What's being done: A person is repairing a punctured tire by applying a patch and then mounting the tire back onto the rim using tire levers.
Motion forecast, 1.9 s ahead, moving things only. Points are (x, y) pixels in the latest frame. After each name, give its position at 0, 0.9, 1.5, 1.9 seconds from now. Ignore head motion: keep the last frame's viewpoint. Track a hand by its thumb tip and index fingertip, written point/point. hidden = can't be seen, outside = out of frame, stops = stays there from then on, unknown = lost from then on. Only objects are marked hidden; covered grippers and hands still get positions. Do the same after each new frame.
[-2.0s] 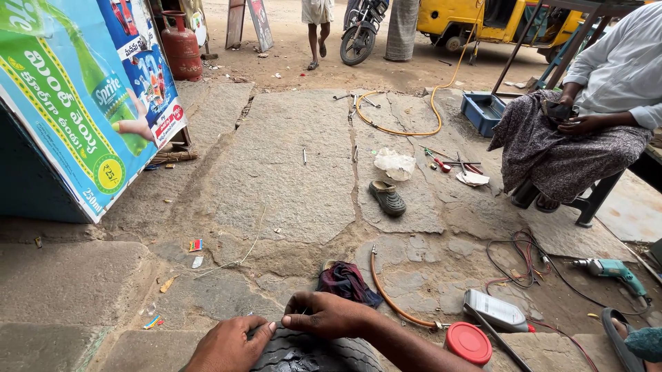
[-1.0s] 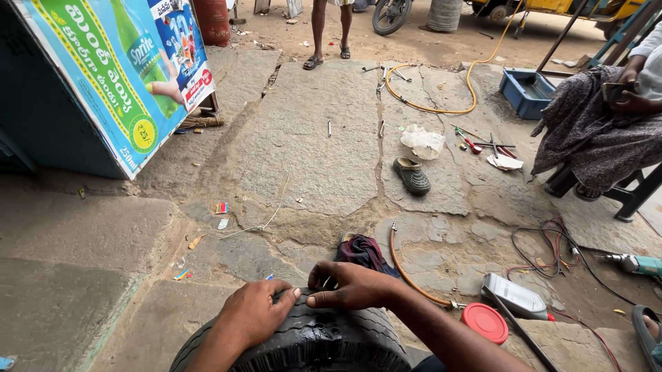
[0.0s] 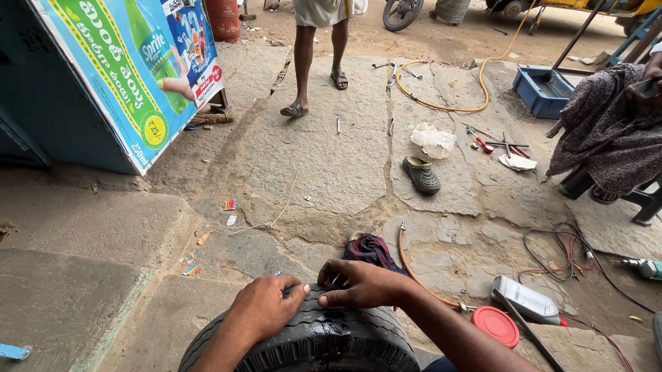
black tire on a metal rim: (305, 341) (317, 310) (331, 319) (311, 306)
left hand: (307, 290)/(298, 288) (309, 282)/(301, 280) (325, 297)/(314, 296) (300, 266)/(304, 260)
right hand: (321, 303)/(324, 285) (322, 278)/(323, 276) (362, 218)/(333, 229) (320, 271)/(320, 287)

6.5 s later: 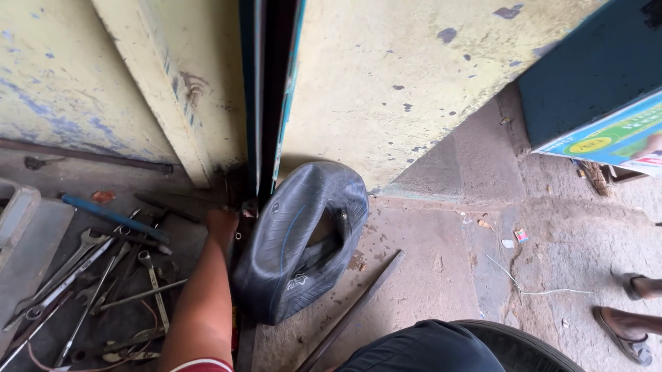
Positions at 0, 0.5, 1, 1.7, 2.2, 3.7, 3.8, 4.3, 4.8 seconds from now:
left hand: (230, 222)/(228, 227) (237, 201)/(247, 186) unknown

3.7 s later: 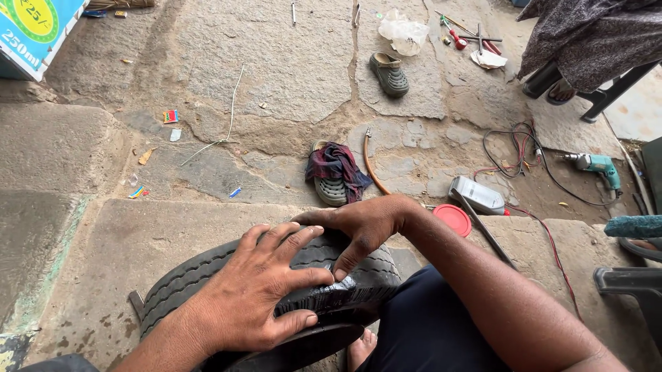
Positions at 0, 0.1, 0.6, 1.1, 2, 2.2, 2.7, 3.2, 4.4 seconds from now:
black tire on a metal rim: (279, 302) (279, 301) (280, 296) (279, 298) (282, 302) (282, 302) (297, 291) (296, 297) (296, 300)
left hand: (313, 323)/(330, 279) (312, 322)/(329, 279) (313, 323)/(331, 281) (316, 324)/(332, 278) (270, 264)/(265, 231) (270, 257)/(267, 221) (278, 221)/(270, 226) (285, 215)/(291, 219) (290, 211)/(280, 220)
right hand: (342, 284)/(295, 222) (344, 281)/(295, 221) (399, 222)/(317, 182) (410, 218)/(318, 191) (423, 180)/(329, 174) (443, 148)/(344, 157) (299, 208)/(300, 229) (307, 215)/(305, 221) (305, 211)/(306, 218)

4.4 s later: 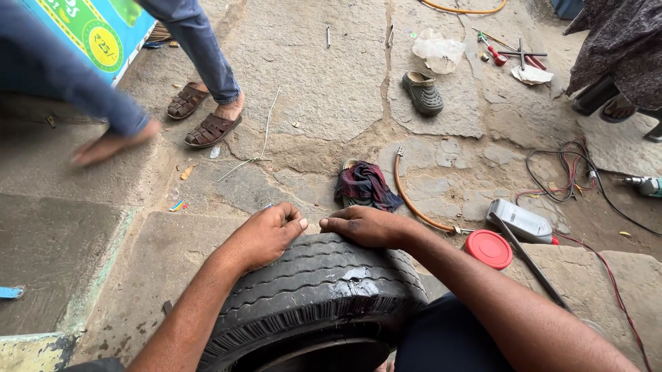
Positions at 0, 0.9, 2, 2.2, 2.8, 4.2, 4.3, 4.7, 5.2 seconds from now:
black tire on a metal rim: (310, 310) (311, 304) (305, 308) (305, 311) (306, 309) (202, 313) (193, 308) (182, 304) (205, 289)
left hand: (307, 222)/(298, 230) (309, 222)/(302, 228) (298, 211)/(303, 218) (294, 206)/(299, 213) (289, 201)/(285, 199) (231, 269)/(140, 214) (212, 267)/(112, 206) (171, 270)/(72, 198) (168, 217)/(111, 197)
right hand: (322, 223)/(324, 230) (322, 221)/(325, 228) (323, 212)/(326, 229) (321, 214)/(324, 235) (326, 207)/(331, 232) (277, 186)/(251, 212) (280, 187)/(258, 206) (294, 233)/(295, 221) (298, 267)/(297, 244)

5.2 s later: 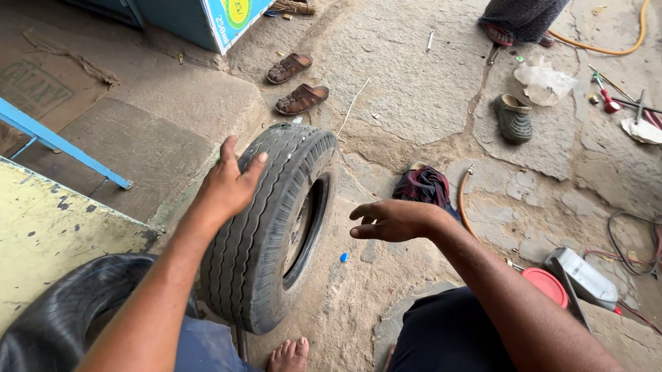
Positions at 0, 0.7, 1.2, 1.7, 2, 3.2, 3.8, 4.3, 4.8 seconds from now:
black tire on a metal rim: (269, 227) (270, 211) (267, 207) (252, 213) (258, 211) (290, 205) (287, 205) (287, 207) (283, 217)
left hand: (261, 157)/(224, 128) (280, 140)/(238, 105) (259, 112)/(240, 99) (268, 136)/(226, 105) (254, 135)/(214, 104) (324, 146)/(298, 115) (318, 145)/(293, 116) (318, 146)/(295, 122) (317, 148)/(294, 124)
right hand: (352, 234)/(354, 217) (373, 243)/(374, 226) (373, 269)/(373, 247) (392, 274)/(393, 256) (396, 270)/(393, 252) (395, 262)/(389, 242) stops

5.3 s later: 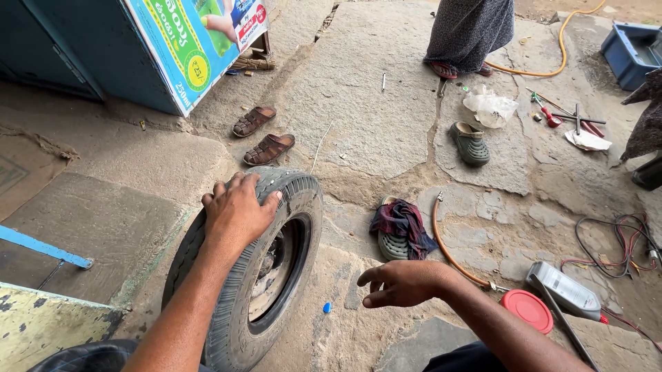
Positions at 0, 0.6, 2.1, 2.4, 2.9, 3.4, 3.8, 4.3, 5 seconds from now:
black tire on a metal rim: (248, 269) (247, 267) (246, 263) (261, 244) (276, 232) (274, 229) (273, 229) (281, 223) (280, 228)
left hand: (276, 197)/(252, 177) (276, 198)/(252, 178) (276, 196)/(253, 176) (274, 197)/(251, 177) (272, 200)/(246, 181) (270, 200)/(244, 183) (269, 201)/(243, 183) (271, 199)/(247, 180) (263, 204)/(238, 185)
right hand: (364, 303)/(361, 283) (364, 301)/(362, 282) (364, 300)/(362, 281) (365, 301)/(363, 279) (364, 302)/(362, 283) (364, 301)/(363, 283) (364, 299)/(361, 279) (456, 152)/(460, 131) (606, 73)/(622, 71)

